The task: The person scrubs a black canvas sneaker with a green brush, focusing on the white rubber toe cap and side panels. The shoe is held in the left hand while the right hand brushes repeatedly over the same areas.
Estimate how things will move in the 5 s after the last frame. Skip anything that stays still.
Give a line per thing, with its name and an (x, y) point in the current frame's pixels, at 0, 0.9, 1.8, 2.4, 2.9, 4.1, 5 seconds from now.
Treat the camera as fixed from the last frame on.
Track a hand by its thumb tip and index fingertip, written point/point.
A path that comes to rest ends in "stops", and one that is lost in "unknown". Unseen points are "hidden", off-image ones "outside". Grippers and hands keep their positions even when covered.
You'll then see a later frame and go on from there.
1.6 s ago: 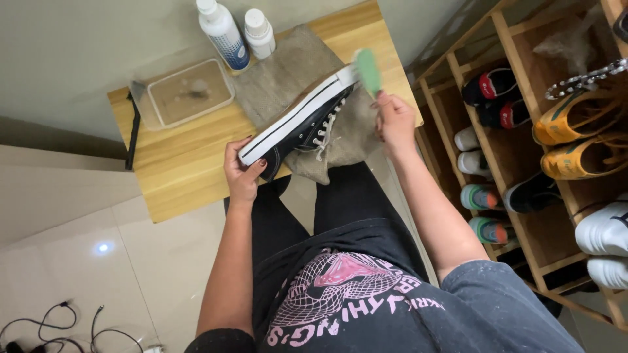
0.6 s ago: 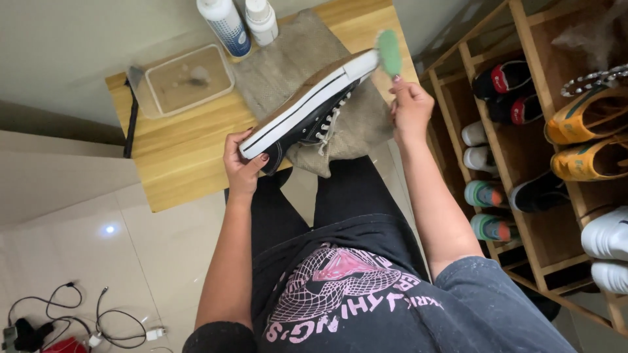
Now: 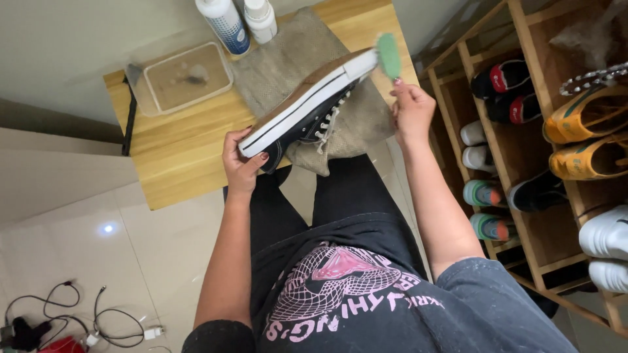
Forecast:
green scrub brush: (391, 60) (368, 78) (377, 69) (386, 61) (366, 61) (367, 64) (391, 58)
right hand: (398, 80)/(391, 92) (380, 96)/(379, 105) (388, 86)/(384, 104) (395, 76)/(392, 98) (376, 76)/(383, 96) (380, 75)/(384, 95) (393, 78)/(393, 96)

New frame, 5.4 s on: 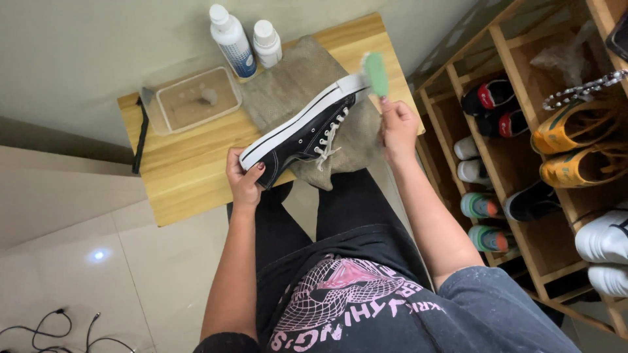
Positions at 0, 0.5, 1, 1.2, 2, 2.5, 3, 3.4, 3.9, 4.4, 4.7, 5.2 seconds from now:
green scrub brush: (378, 78) (381, 75) (379, 81) (376, 77) (368, 84) (369, 91) (389, 78) (364, 95) (369, 88) (385, 85) (384, 83) (368, 92)
left hand: (266, 159)/(251, 156) (267, 159)/(252, 155) (269, 160)/(252, 151) (269, 160)/(252, 151) (269, 161)/(253, 153) (274, 165)/(254, 150) (278, 166)/(258, 151) (281, 168)/(259, 151) (284, 173)/(262, 155) (283, 173)/(261, 155) (282, 171)/(261, 154) (280, 168)/(261, 153)
right hand: (384, 98)/(384, 113) (388, 93)/(388, 110) (387, 99)/(388, 118) (390, 94)/(387, 114) (381, 99)/(382, 118) (380, 105)/(381, 126) (400, 95)/(397, 115) (380, 107)/(381, 126) (382, 101)/(386, 121) (398, 100)/(394, 119) (396, 97)/(394, 116) (382, 104)/(384, 123)

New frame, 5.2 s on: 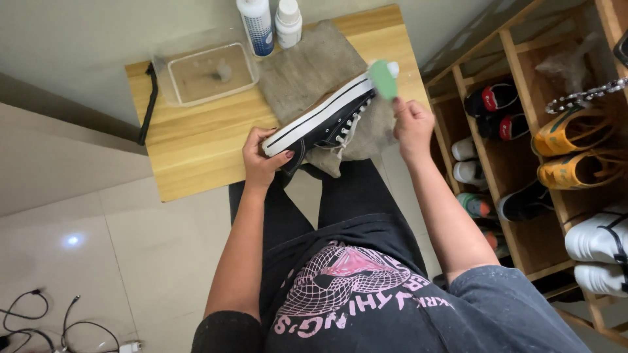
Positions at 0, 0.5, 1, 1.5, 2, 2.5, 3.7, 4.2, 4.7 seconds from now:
green scrub brush: (385, 82) (395, 75) (383, 75) (392, 70) (389, 71) (388, 76) (382, 77) (389, 76) (382, 73)
right hand: (398, 95)/(398, 114) (407, 89)/(405, 109) (398, 87)/(397, 106) (403, 84)/(401, 102) (404, 83)/(403, 102) (408, 78)/(405, 101) (392, 91)/(395, 109) (396, 88)/(400, 105) (392, 88)/(395, 107)

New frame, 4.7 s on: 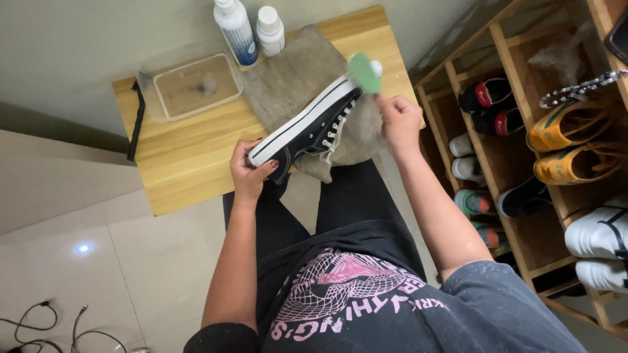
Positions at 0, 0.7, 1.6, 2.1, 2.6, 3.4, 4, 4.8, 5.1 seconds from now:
green scrub brush: (367, 77) (349, 98) (358, 92) (339, 106) (322, 122) (329, 119) (352, 95) (339, 99) (286, 141)
right hand: (378, 92)/(382, 111) (359, 117)/(366, 127) (370, 110)/(372, 128) (352, 120)/(355, 133) (331, 139)/(336, 150) (336, 134)/(339, 150) (361, 111)/(361, 125) (347, 119)/(349, 138) (295, 157)/(304, 168)

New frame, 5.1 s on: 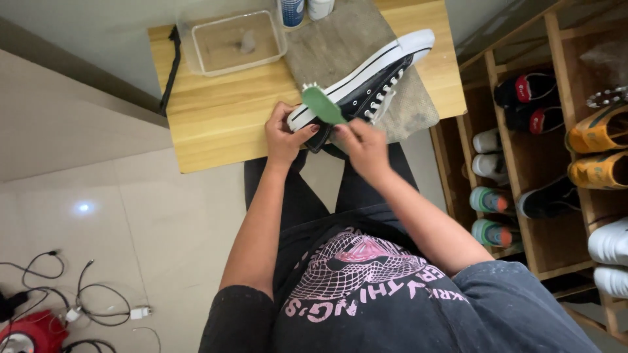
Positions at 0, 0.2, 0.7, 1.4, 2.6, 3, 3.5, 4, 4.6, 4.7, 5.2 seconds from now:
green scrub brush: (326, 109) (371, 72) (400, 56) (373, 77) (440, 53) (412, 62) (425, 62) (401, 82) (428, 61) (405, 72) (438, 46)
left hand: (318, 123)/(298, 116) (317, 123)/(297, 116) (317, 121)/(297, 115) (318, 124)/(299, 115) (326, 136)/(305, 112) (327, 136)/(306, 112) (328, 138)/(307, 112) (330, 138)/(307, 111) (324, 129)/(303, 110) (321, 125)/(303, 109) (313, 118)/(300, 109)
right hand: (333, 126)/(341, 139) (377, 97)/(378, 113) (407, 76)/(411, 91) (381, 91)/(387, 105) (446, 76)/(444, 89) (423, 85)/(422, 100) (435, 82)/(432, 93) (412, 103)/(411, 112) (431, 84)/(425, 92) (408, 93)/(406, 101) (440, 67)/(430, 76)

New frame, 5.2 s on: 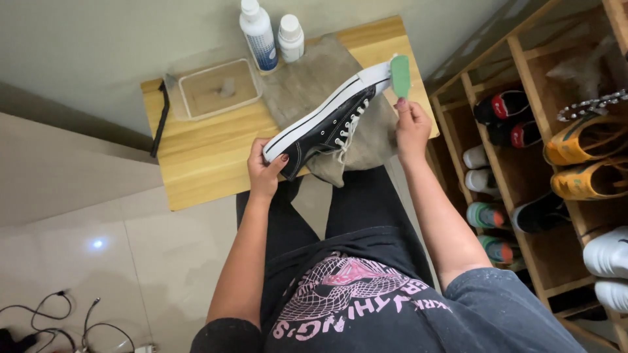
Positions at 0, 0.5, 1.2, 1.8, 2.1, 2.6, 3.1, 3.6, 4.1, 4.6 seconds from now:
black canvas sneaker: (329, 123) (328, 121) (323, 124) (324, 124) (326, 125) (320, 131) stops
green scrub brush: (400, 79) (399, 80) (388, 82) (385, 88) (381, 88) (400, 86) (373, 92) (383, 89) (386, 90) (380, 93)
left hand: (290, 152)/(277, 145) (286, 150)/(276, 146) (284, 149)/(274, 143) (287, 150)/(276, 143) (288, 150)/(277, 143) (269, 157)/(261, 159) (278, 170)/(267, 170) (276, 166)/(267, 165) (288, 167)/(272, 165) (288, 167)/(273, 166)
right hand: (405, 98)/(397, 106) (401, 99)/(396, 109) (393, 102)/(387, 107) (389, 104)/(386, 113) (386, 106)/(382, 113) (403, 103)/(397, 110) (378, 111)/(377, 122) (387, 113)/(385, 117) (387, 112)/(383, 115) (384, 111)/(381, 113)

